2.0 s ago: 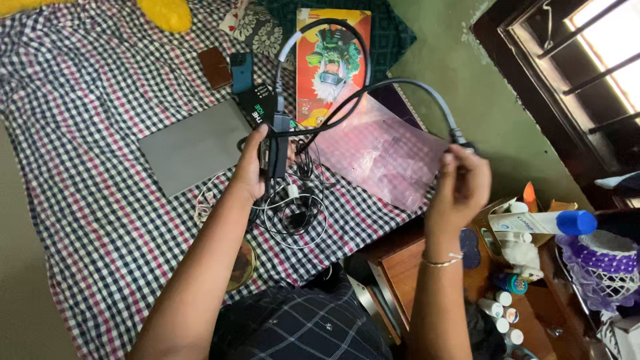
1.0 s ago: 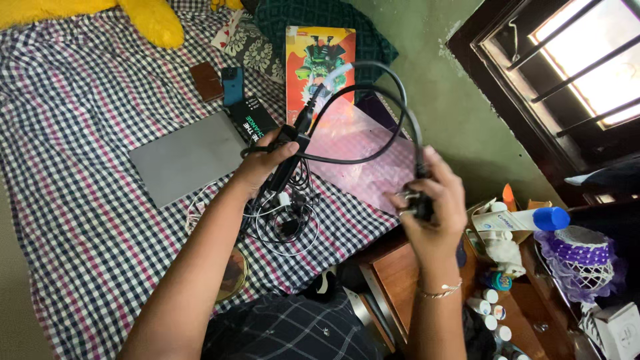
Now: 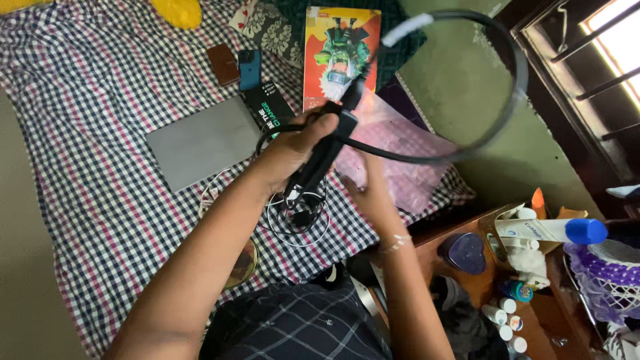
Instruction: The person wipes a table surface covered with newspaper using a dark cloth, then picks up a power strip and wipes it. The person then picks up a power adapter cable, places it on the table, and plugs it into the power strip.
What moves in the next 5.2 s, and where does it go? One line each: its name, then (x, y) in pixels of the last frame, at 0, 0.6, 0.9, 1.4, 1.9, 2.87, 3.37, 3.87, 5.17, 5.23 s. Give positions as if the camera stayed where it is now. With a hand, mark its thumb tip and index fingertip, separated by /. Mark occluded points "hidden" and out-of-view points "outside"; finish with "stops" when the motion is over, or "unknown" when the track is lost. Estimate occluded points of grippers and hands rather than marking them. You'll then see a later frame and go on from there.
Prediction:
black power adapter with cables: (325, 150) (294, 218) (284, 201) (293, 88) (456, 121) outside outside hidden outside outside
left hand: (329, 119)/(340, 122) (327, 213)/(314, 218) (286, 218)/(296, 200) (311, 111)/(299, 77) (446, 149)/(493, 72) unknown
right hand: (346, 178)/(358, 147) (297, 176)/(286, 177) (429, 68)/(413, 78) outside/(636, 99) outside/(602, 209) unknown

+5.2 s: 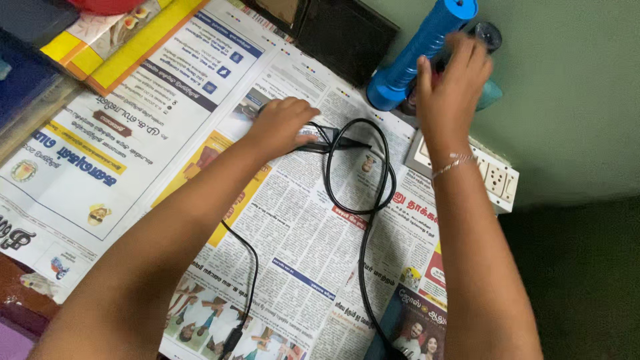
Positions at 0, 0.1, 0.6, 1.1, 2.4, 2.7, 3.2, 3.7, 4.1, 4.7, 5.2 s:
blue flashlight: (418, 55) (415, 57) (405, 58) outside outside stops
black and pink spray bottle: (484, 38) (484, 38) (484, 38) (484, 38) (437, 69) (416, 66) outside outside outside outside outside
left hand: (313, 141)/(316, 113) (302, 131)/(300, 107) (240, 120)/(231, 94) (244, 122)/(228, 90) (248, 122)/(234, 92) (245, 123)/(231, 92) (247, 125)/(232, 91) (245, 121)/(230, 90) stops
right hand: (423, 65)/(450, 42) (426, 55)/(454, 21) (405, 43)/outside outside (458, 59)/(484, 31) (428, 65)/(453, 22) outside outside outside outside outside

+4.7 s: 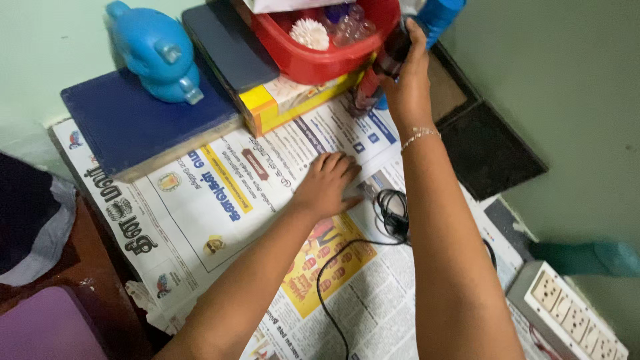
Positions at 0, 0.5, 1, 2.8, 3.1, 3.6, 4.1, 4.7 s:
blue flashlight: (430, 25) (430, 25) (430, 25) (462, 77) (467, 91) (424, 79) (389, 76) (389, 75)
black and pink spray bottle: (383, 70) (382, 75) (387, 75) (391, 69) stops
left hand: (361, 200)/(357, 166) (360, 199)/(358, 166) (357, 201)/(357, 167) (389, 92)/(383, 64) (400, 86)/(401, 63) (352, 97)/(360, 86) (355, 119)/(357, 86) (356, 114)/(357, 83)
right hand: (382, 78)/(411, 22) (382, 87)/(405, 30) (392, 144)/(435, 101) (514, 62)/(511, 67) (488, 77)/(500, 75) (425, 62)/(452, 46) (397, 50)/(419, 37) (398, 54)/(424, 38)

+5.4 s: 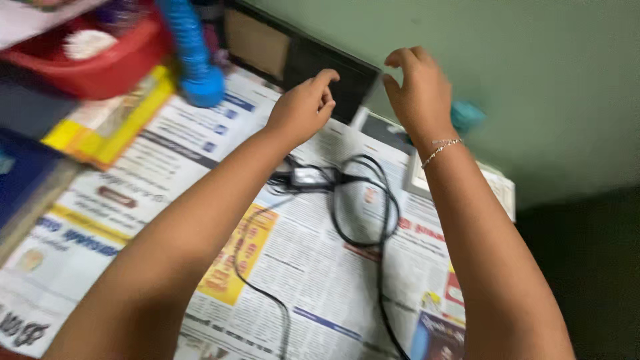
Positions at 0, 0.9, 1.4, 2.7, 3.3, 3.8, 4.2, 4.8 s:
teal bottle: (464, 117) (334, 76) (155, 103) (174, 113) stops
white power strip: (480, 185) (480, 185) (480, 185) (480, 185) (464, 173) (460, 177) (470, 184) (488, 202)
left hand: (330, 106)/(335, 80) (239, 142)/(219, 108) (144, 131)/(133, 126) (328, 175)/(327, 151) (421, 280)/(421, 217) (426, 286)/(428, 218) (422, 257)/(425, 215) (409, 210)/(415, 188)
right hand: (385, 81)/(391, 66) (334, 93)/(326, 57) (119, 112)/(79, 69) (392, 189)/(390, 171) (491, 220)/(500, 157) (478, 226)/(485, 162) (481, 218)/(497, 169) outside/(477, 342)

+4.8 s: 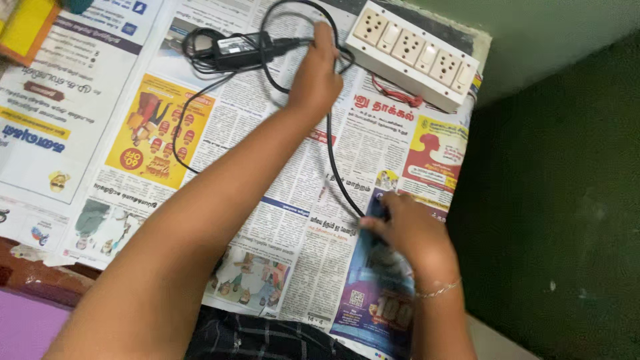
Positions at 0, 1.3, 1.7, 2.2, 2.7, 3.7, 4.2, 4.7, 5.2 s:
white power strip: (412, 54) (410, 43) (408, 48) (405, 51) (405, 51) (402, 49) (407, 46) (403, 47) (402, 42)
left hand: (329, 72)/(329, 40) (357, 57)/outside (365, 69)/outside (363, 75)/(366, 2) (363, 75)/(366, 1) (362, 74)/outside (362, 73)/outside (360, 75)/(374, 0) (362, 70)/outside
right hand: (363, 224)/(385, 200) outside/(415, 17) (392, 6)/(393, 27) (381, 5)/(386, 23) (382, 9)/(391, 21) (371, 25)/(389, 17) (369, 26)/(390, 20) (372, 40)/(392, 16) (371, 37)/(390, 13)

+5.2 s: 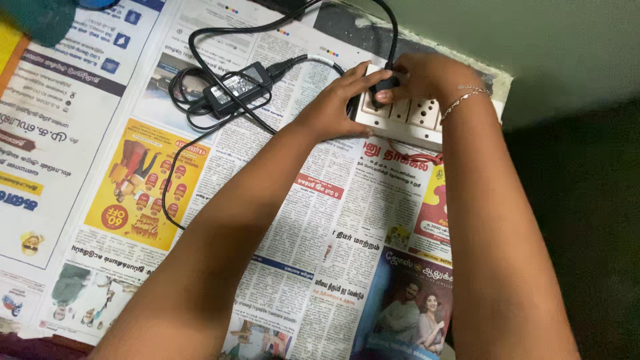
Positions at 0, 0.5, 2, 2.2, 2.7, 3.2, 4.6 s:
black power adapter with cables: (238, 88) (247, 82) (233, 4) (230, 1) (235, 8) (184, 38) (179, 22)
left hand: (371, 139)/(388, 70) (273, 92)/(232, 30) (214, 103)/(217, 61) (227, 85)/(233, 59) (211, 35)/(188, 12) (123, 116)/(125, 91) (39, 145)/(60, 131)
right hand: (380, 100)/(400, 69) (385, 89)/(408, 48) (264, 24)/outside (260, 27)/outside (251, 28)/(250, 5) (198, 263)/(165, 262) (174, 73)/(161, 54)

